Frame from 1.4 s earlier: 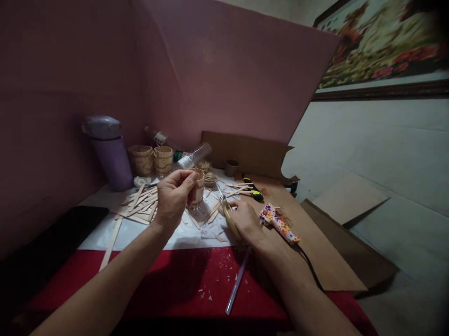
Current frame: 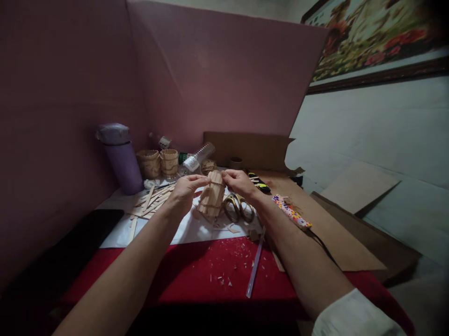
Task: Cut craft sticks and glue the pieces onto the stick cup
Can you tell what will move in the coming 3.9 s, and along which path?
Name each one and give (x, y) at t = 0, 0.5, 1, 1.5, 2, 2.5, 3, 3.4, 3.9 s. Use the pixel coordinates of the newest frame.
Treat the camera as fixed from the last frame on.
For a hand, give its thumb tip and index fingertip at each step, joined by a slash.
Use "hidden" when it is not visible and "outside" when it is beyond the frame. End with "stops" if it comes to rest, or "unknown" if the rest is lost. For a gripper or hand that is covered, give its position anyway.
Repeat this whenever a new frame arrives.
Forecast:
craft stick cup with twine bands: (212, 194) (213, 192) (215, 193) (217, 192) (217, 191) (218, 190) (208, 183) stops
left hand: (214, 178)/(208, 180) (223, 186)/(212, 185) (223, 187)/(212, 180) (222, 189)/(220, 180) (221, 187)/(219, 178) (223, 187)/(218, 178) (214, 179)/(209, 174) (212, 180)/(209, 173) (211, 182)/(211, 174)
right hand: (217, 170)/(226, 183) (220, 167)/(227, 181) (222, 169)/(229, 181) (222, 165)/(230, 179) (224, 165)/(231, 178) (223, 165)/(232, 179) (212, 176)/(215, 166) (206, 185)/(209, 169) (211, 187)/(212, 172)

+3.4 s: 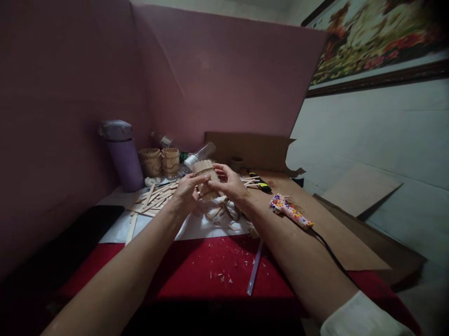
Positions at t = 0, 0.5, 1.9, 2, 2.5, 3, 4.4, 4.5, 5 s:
left hand: (213, 177)/(210, 171) (212, 179)/(212, 172) (206, 174)/(212, 170) (206, 174)/(211, 170) (210, 175)/(213, 174) (214, 177)/(200, 166) (207, 181)/(195, 166) (202, 177)/(189, 164) (211, 176)/(210, 174)
right hand: (207, 182)/(211, 167) (211, 184)/(213, 169) (212, 180)/(216, 168) (213, 180)/(217, 169) (210, 181)/(215, 170) (217, 182)/(213, 181) (222, 187)/(220, 188) (221, 196)/(221, 197) (219, 183)/(219, 185)

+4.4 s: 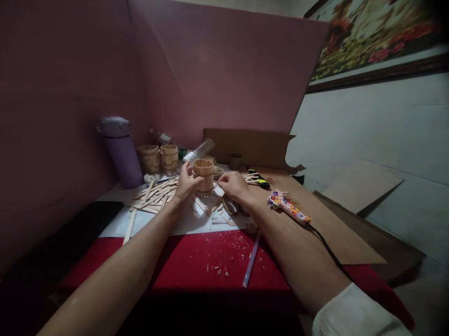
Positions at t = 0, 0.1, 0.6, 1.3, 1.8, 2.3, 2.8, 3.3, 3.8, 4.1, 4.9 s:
gold-handled scissors: (230, 200) (230, 200) (230, 200) (230, 200) (230, 200) (233, 196) (234, 186) (221, 173) (208, 178) (208, 177) (211, 181)
short craft stick piece: hidden hidden hidden (213, 173) (215, 175) (215, 174) (216, 172) (210, 167) (201, 163) stops
left hand: (205, 178)/(193, 162) (200, 173)/(187, 160) (208, 172)/(208, 170) (215, 171)/(209, 174) (218, 175)/(216, 174) (218, 172)/(212, 174) (215, 172)/(213, 175) (210, 167)/(206, 169) (202, 161)/(199, 165) (202, 162)/(199, 166) unknown
right hand: (220, 183)/(218, 184) (219, 192)/(219, 193) (217, 179)/(217, 182) (214, 172)/(217, 177) (216, 175)/(217, 180) (229, 192)/(233, 190) (226, 183)/(235, 187) (222, 165)/(219, 180) (213, 178)/(213, 187) (211, 178)/(214, 187) (207, 178)/(209, 189)

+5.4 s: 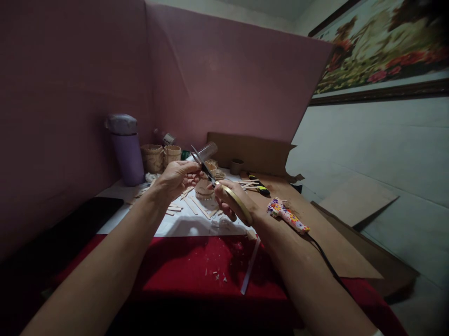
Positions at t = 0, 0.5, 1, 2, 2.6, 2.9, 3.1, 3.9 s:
gold-handled scissors: (218, 185) (216, 187) (223, 180) (238, 192) (230, 172) (223, 184) (222, 183) (219, 184)
short craft stick piece: (201, 167) (202, 168) (207, 169) (217, 173) (212, 171) (204, 166) stops
left hand: (202, 168)/(201, 168) (202, 169)/(202, 170) (208, 168)/(204, 168) (217, 176)/(213, 177) (212, 172)/(211, 173) (206, 164)/(203, 167) (205, 164)/(202, 167) (203, 167)/(202, 169)
right hand: (210, 182)/(211, 193) (201, 189)/(208, 194) (208, 180)/(212, 184) (236, 192)/(235, 191) (223, 171)/(224, 176) (220, 180)/(217, 192) (214, 182)/(215, 190) (211, 183)/(214, 190)

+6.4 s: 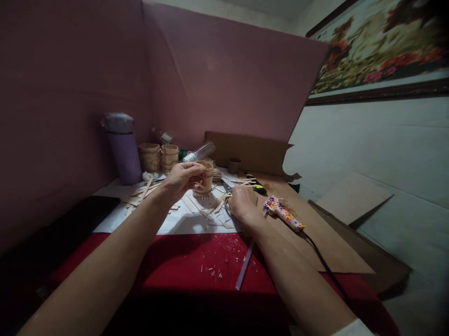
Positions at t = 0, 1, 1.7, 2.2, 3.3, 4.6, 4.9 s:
gold-handled scissors: (230, 194) (246, 201) stops
craft stick cup with twine bands: (203, 178) (203, 178) (213, 185) (213, 183) (213, 184) (214, 181) (214, 179)
short craft stick piece: (205, 168) hidden (204, 168) (211, 175) hidden hidden hidden
left hand: (208, 170)/(205, 172) (204, 179)/(204, 181) (209, 166)/(203, 168) (218, 173)/(209, 175) (216, 173)/(209, 175) (217, 176)/(217, 174) (219, 174)/(215, 169)
right hand: (232, 198)/(232, 196) (217, 189)/(215, 192) (203, 193)/(208, 176) (208, 192)/(206, 177) (206, 189)/(208, 178) (214, 180)/(210, 177) (215, 179)/(210, 173)

